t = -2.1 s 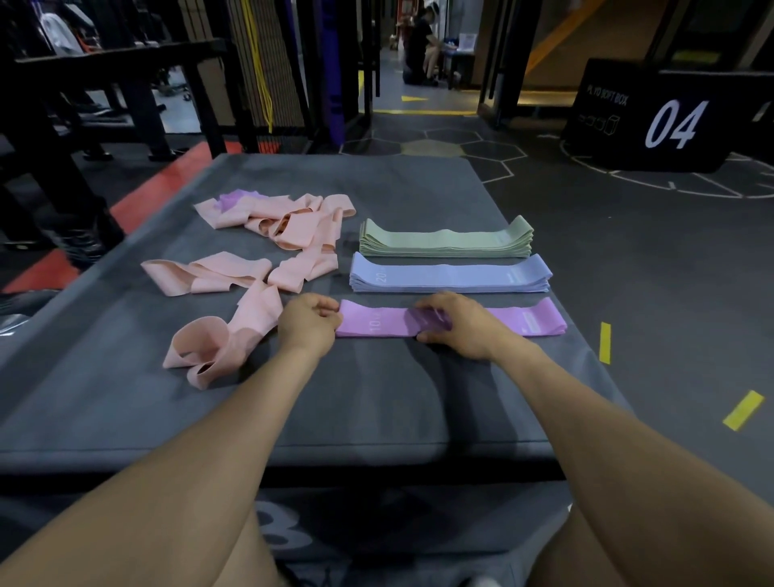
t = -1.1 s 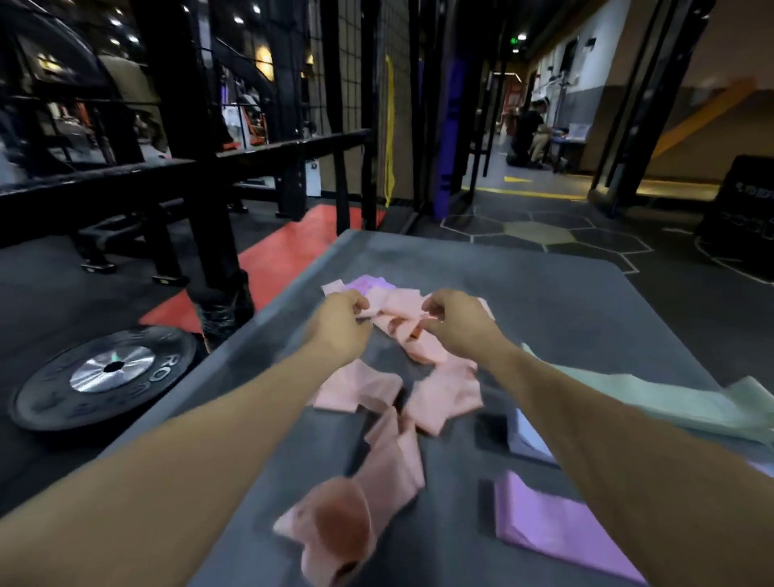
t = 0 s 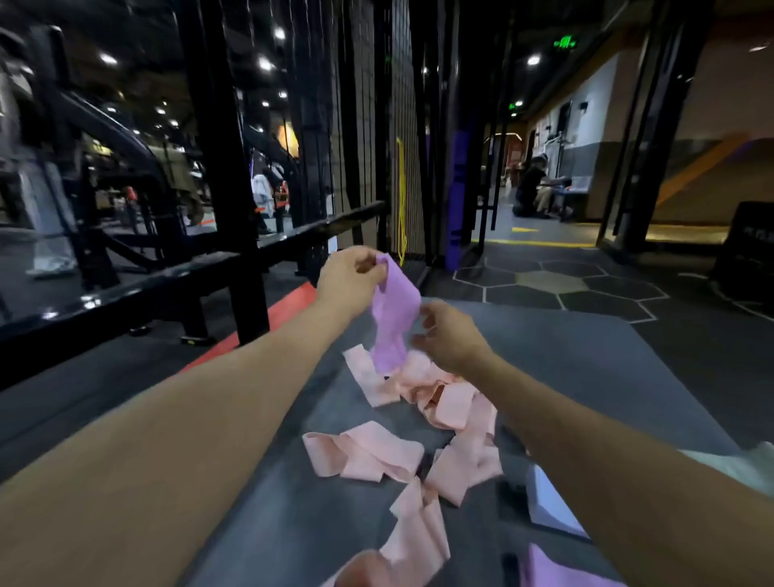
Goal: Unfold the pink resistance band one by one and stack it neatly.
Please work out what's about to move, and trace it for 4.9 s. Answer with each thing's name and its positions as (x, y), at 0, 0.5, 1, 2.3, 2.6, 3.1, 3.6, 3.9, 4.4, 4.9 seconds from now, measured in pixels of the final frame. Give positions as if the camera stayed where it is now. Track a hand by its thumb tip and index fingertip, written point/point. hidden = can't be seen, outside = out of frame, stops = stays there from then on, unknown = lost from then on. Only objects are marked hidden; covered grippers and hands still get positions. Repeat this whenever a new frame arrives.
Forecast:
purple resistance band: (393, 312) (448, 439) outside outside outside outside outside outside outside outside
left hand: (382, 268)/(392, 269) (415, 334)/(422, 318) (477, 563)/(499, 562) outside outside outside (399, 569)/outside (430, 570)/(433, 583) (492, 585)/(523, 570) (564, 503)/(583, 487)
right hand: (409, 335)/(418, 309) (439, 424)/(460, 407) (595, 534)/(605, 559) outside outside outside outside outside (515, 554)/(526, 574) (568, 478)/(608, 494)

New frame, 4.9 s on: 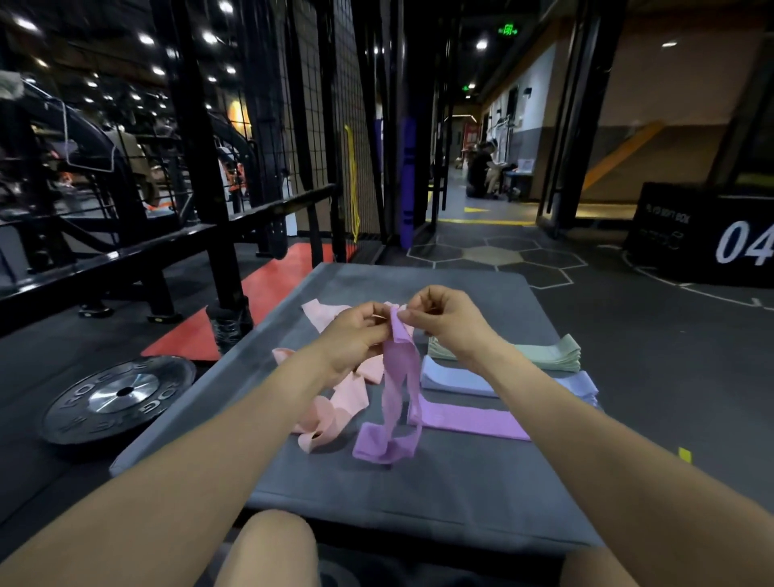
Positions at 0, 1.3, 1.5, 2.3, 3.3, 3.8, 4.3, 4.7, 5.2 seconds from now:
purple resistance band: (398, 387) (417, 369) (422, 372) (402, 356) (403, 368) (416, 362) (428, 355) (407, 375) (388, 369)
left hand: (398, 326)/(403, 316) (418, 316)/(421, 277) (422, 306)/(425, 285) (404, 263)/(406, 264) (386, 289)/(384, 286) (404, 285)/(408, 279) (425, 261)/(415, 278) (393, 303)/(399, 295) (342, 293)/(343, 288)
right hand: (400, 316)/(410, 314) (435, 285)/(434, 285) (438, 278)/(438, 282) (413, 284)/(425, 284) (420, 329)/(431, 333) (418, 292)/(435, 290) (433, 284)/(430, 282) (435, 306)/(413, 288) (398, 386)/(402, 385)

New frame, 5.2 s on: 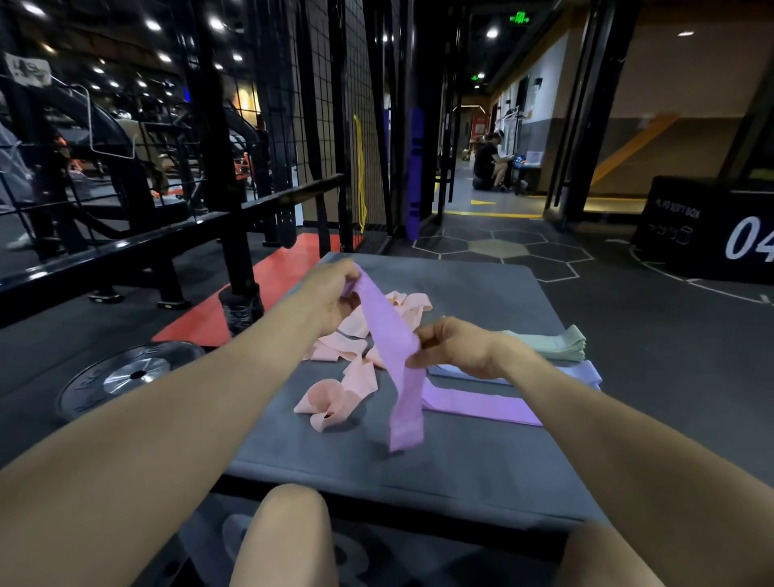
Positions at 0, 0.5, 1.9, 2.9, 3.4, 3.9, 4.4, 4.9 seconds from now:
purple resistance band: (399, 353) (455, 373) (507, 407) stops
pink resistance band: (336, 395) (336, 395) (336, 395) (336, 395) (322, 401) (308, 374) (300, 373) (300, 376)
left hand: (356, 280)/(358, 274) (367, 332)/(374, 324) (418, 392)/(417, 385) (340, 383)/(344, 373) (311, 401)/(304, 399) (257, 369)/(260, 369) (225, 375)/(227, 374) (226, 370)/(227, 382)
right hand: (409, 370)/(412, 369) (532, 409)/(537, 414) (599, 405)/(610, 415) (434, 373)/(436, 377) (333, 387)/(332, 391) (367, 377)/(357, 378) (371, 355)/(364, 351) (368, 358)/(365, 367)

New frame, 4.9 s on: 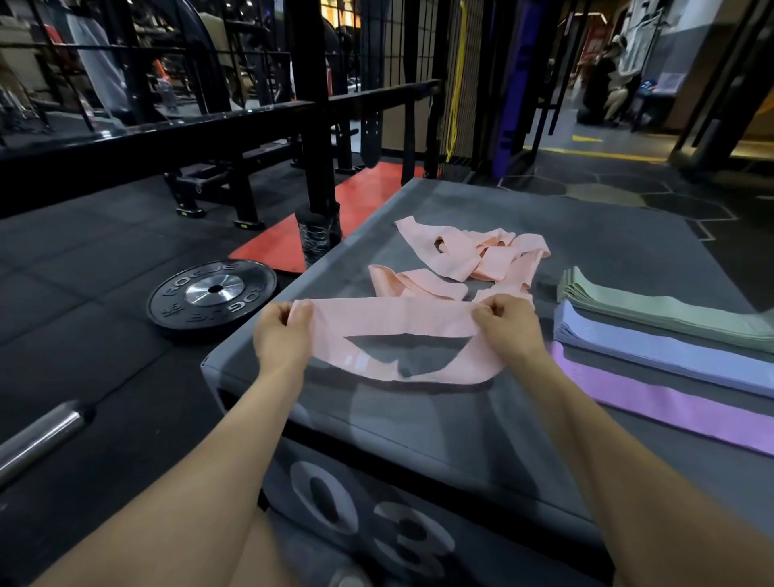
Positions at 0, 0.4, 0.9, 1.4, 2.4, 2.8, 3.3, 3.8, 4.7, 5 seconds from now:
pink resistance band: (393, 320) (386, 335) (395, 337) (410, 329) (409, 323) (391, 345) (401, 348) (393, 346) stops
pink resistance band: (416, 283) (416, 283) (416, 283) (416, 283) (416, 283) (416, 283) (416, 283) (420, 284) (420, 272) (420, 260)
left hand: (303, 299)/(304, 315) (341, 333)/(327, 312) (334, 347)/(334, 329) (380, 307)/(389, 284) (326, 330)/(320, 327) (298, 317)/(293, 308) (354, 345)/(354, 337) (389, 296)/(394, 282) (371, 259)/(381, 252) (367, 237)/(375, 235)
right hand: (480, 310)/(474, 320) (419, 329)/(423, 321) (377, 373)/(397, 382) (418, 299)/(412, 300) (539, 289)/(534, 302) (506, 344)/(500, 341) (499, 365)/(494, 370) (475, 310)/(467, 303) (476, 252)/(467, 259) (493, 239)/(486, 244)

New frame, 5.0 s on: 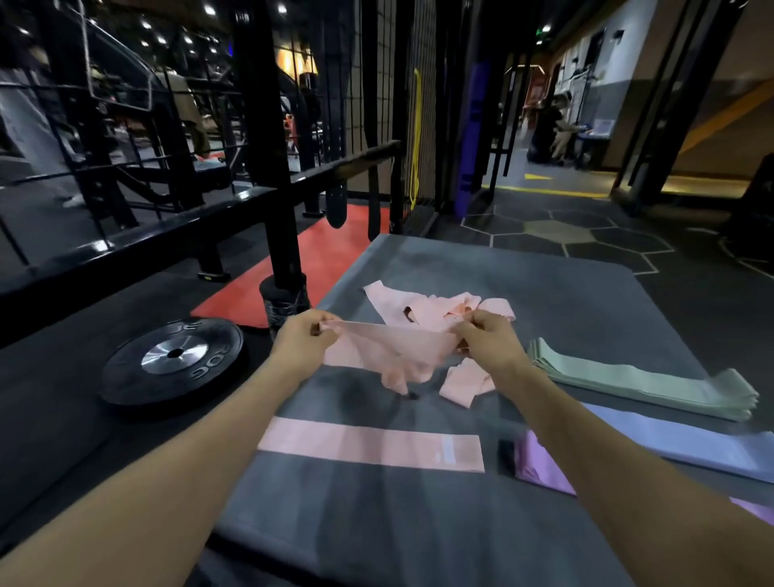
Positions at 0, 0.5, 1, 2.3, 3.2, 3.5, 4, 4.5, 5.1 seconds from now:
pink resistance band: (389, 347) (369, 368) (366, 439) (399, 409) (420, 514) (431, 559) (395, 579) outside hidden
left hand: (334, 329)/(342, 328) (310, 314)/(320, 323) (314, 358)/(320, 366) (319, 348)/(325, 350) (305, 383)/(314, 374) (314, 388)/(328, 392) (324, 396)/(329, 404) (422, 433)/(426, 432) (418, 332)/(412, 334)
right hand: (460, 328)/(453, 333) (460, 311)/(475, 326) (458, 355)/(470, 370) (476, 332)/(495, 331) (532, 387)/(534, 383) (544, 396)/(536, 401) (500, 366)/(493, 364) (467, 334)/(472, 323) (428, 355)/(444, 343)

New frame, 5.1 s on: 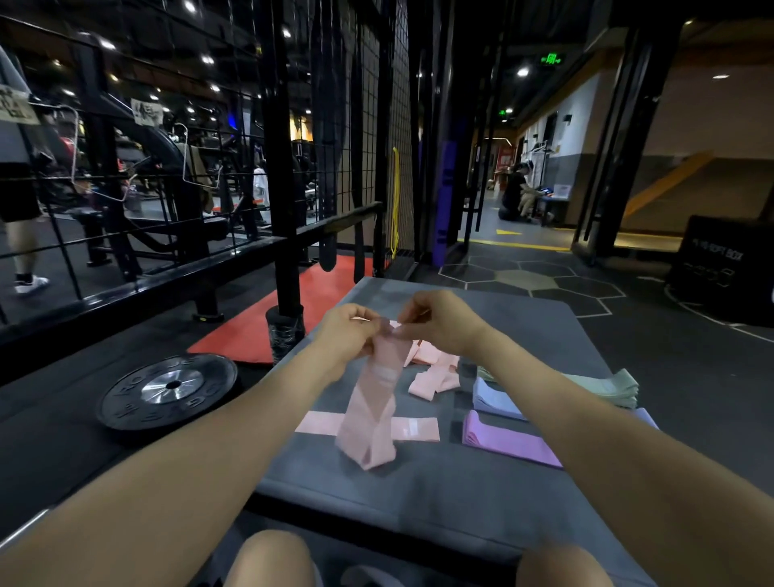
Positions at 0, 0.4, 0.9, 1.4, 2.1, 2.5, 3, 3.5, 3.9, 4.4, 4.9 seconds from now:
pink resistance band: (375, 397) (387, 402) (385, 385) (394, 384) (394, 385) (358, 405) (350, 431) (346, 426) (347, 425) stops
left hand: (386, 323)/(381, 322) (384, 320)/(384, 327) (395, 352)/(397, 352) (392, 370)/(398, 362) (356, 418)/(354, 411) (275, 404)/(271, 407) (284, 394)/(276, 410) (267, 411)/(270, 398) (272, 407)/(270, 400) (271, 409)/(270, 403) (280, 416)/(288, 415)
right hand: (391, 333)/(400, 326) (397, 337)/(395, 334) (407, 315)/(411, 311) (413, 308)/(410, 306) (465, 336)/(464, 329) (455, 385)/(449, 386) (436, 416)/(437, 416) (439, 416)/(437, 420) (441, 417)/(443, 420) (440, 417)/(440, 422) (440, 428)/(429, 419)

